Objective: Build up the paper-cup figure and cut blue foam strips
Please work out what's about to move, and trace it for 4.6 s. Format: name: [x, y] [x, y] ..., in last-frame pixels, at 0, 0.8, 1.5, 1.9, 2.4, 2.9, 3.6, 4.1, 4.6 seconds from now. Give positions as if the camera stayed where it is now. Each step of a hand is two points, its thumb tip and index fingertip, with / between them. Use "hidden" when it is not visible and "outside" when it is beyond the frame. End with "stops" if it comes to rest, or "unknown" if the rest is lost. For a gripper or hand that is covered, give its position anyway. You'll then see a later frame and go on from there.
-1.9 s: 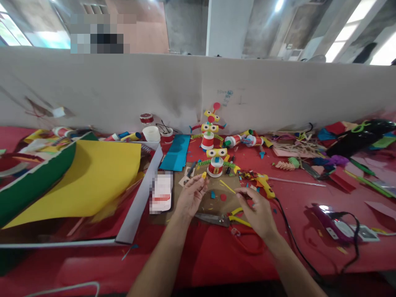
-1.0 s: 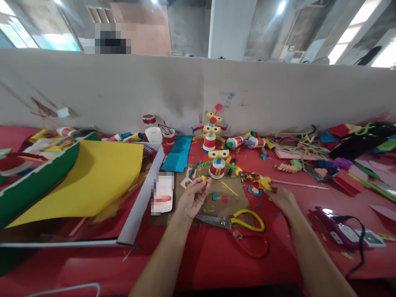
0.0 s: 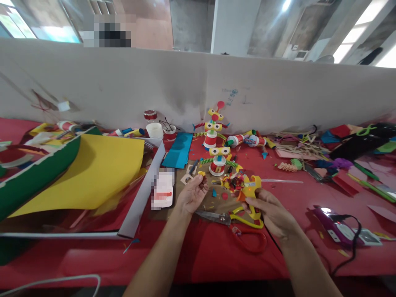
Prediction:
yellow hot glue gun: [249, 188] [242, 186] [242, 187] [243, 187] [242, 188] [259, 186] [263, 182] stops
small yellow foam piece: [202, 173] [204, 175] [204, 175] [204, 175] [204, 174] [201, 174] [208, 144] [220, 140] [223, 144]
left hand: [202, 177]/[200, 174] [205, 178]/[202, 177] [206, 178]/[203, 177] [205, 178]/[203, 177] [205, 178]/[203, 177] [203, 177]/[202, 176] [208, 148]/[207, 146] [218, 142]/[221, 140] [219, 147]/[224, 145]
right hand: [246, 198]/[243, 196] [235, 195]/[232, 191] [234, 195]/[231, 193] [235, 195]/[232, 190] [234, 197]/[233, 190] [252, 191]/[251, 189] [254, 161]/[251, 160] [230, 148]/[227, 151] [232, 152]/[228, 154]

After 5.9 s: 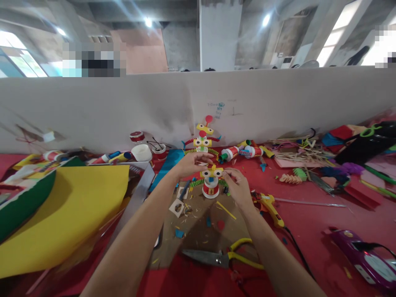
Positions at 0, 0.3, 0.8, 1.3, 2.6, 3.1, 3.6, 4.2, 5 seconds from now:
small red foam circle: [220, 225] [220, 225] [220, 225] [220, 225] [221, 220] [228, 191] [211, 163] stops
left hand: [209, 169]/[215, 158] [212, 171]/[213, 161] [211, 170]/[212, 161] [210, 185]/[207, 162] [214, 228]/[215, 222] [207, 196]/[207, 190] [213, 171]/[211, 165] [209, 170]/[210, 165] [210, 170]/[209, 166]
right hand: [224, 172]/[221, 173] [222, 172]/[219, 173] [223, 172]/[220, 173] [223, 171]/[221, 173] [223, 223]/[222, 218] [230, 194]/[229, 190] [214, 162]/[214, 161] stops

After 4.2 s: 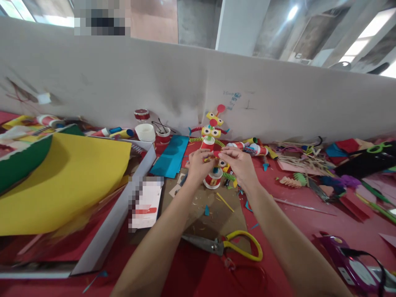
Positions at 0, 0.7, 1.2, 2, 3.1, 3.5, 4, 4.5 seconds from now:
left hand: [215, 160]/[216, 156] [216, 160]/[216, 156] [216, 160]/[215, 156] [191, 183]/[189, 179] [183, 250]/[187, 239] [157, 270]/[166, 260] [165, 261]/[169, 252] [175, 253]/[176, 239]
right hand: [220, 153]/[219, 152] [221, 153]/[220, 151] [221, 153]/[220, 150] [253, 206]/[247, 199] [265, 267]/[255, 259] [252, 266]/[245, 255] [242, 265]/[235, 250] [249, 263]/[237, 243]

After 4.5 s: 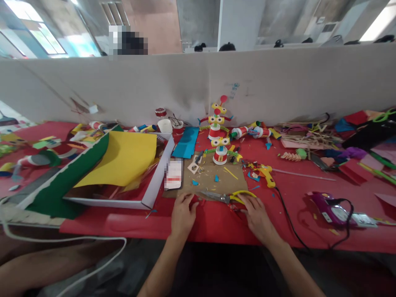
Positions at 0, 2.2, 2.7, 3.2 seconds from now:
large yellow sheet: [124, 160] [118, 154] [122, 162] [124, 163]
left hand: [195, 201]/[195, 194] [96, 171]/[94, 168] [87, 179]/[94, 173] unknown
right hand: [247, 207]/[238, 195] [235, 219]/[226, 215] [234, 220]/[225, 218] [232, 220]/[223, 219]

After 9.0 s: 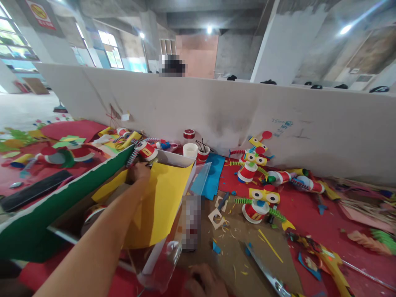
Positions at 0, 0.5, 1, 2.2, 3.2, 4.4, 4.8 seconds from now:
paper-cup figure with blue nose and green spring arms: [257, 210] [257, 210] [257, 210] [257, 210] [261, 207] [265, 214] [264, 215]
pale yellow paper tube: hidden hidden [148, 169] [253, 259] [247, 224] hidden hidden
left hand: [148, 167]/[148, 165] [142, 164]/[140, 165] [137, 171]/[138, 166] [264, 278]/[253, 254] [248, 233]/[244, 218] [232, 240]/[232, 231] [230, 240]/[234, 232]

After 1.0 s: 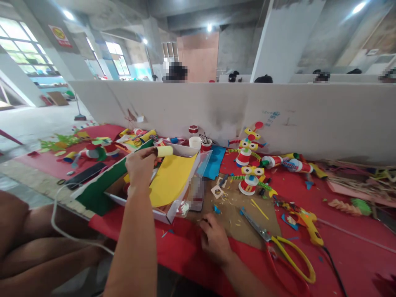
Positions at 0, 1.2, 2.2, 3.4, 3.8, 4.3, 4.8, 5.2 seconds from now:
pale yellow paper tube: [165, 152] [241, 210] [240, 193] hidden hidden hidden hidden hidden
left hand: [158, 152]/[157, 150] [248, 220]/[241, 208] [240, 199]/[238, 189] [227, 202]/[228, 197] [226, 202]/[229, 197] [224, 201]/[228, 197] [218, 201]/[222, 195] [218, 211]/[225, 207]
right hand: [204, 231]/[195, 227] [284, 260]/[275, 252] [249, 183]/[254, 178] [248, 182]/[255, 174] [247, 183]/[254, 174] [248, 185]/[257, 170] [315, 184]/[308, 188] [293, 223]/[290, 220]

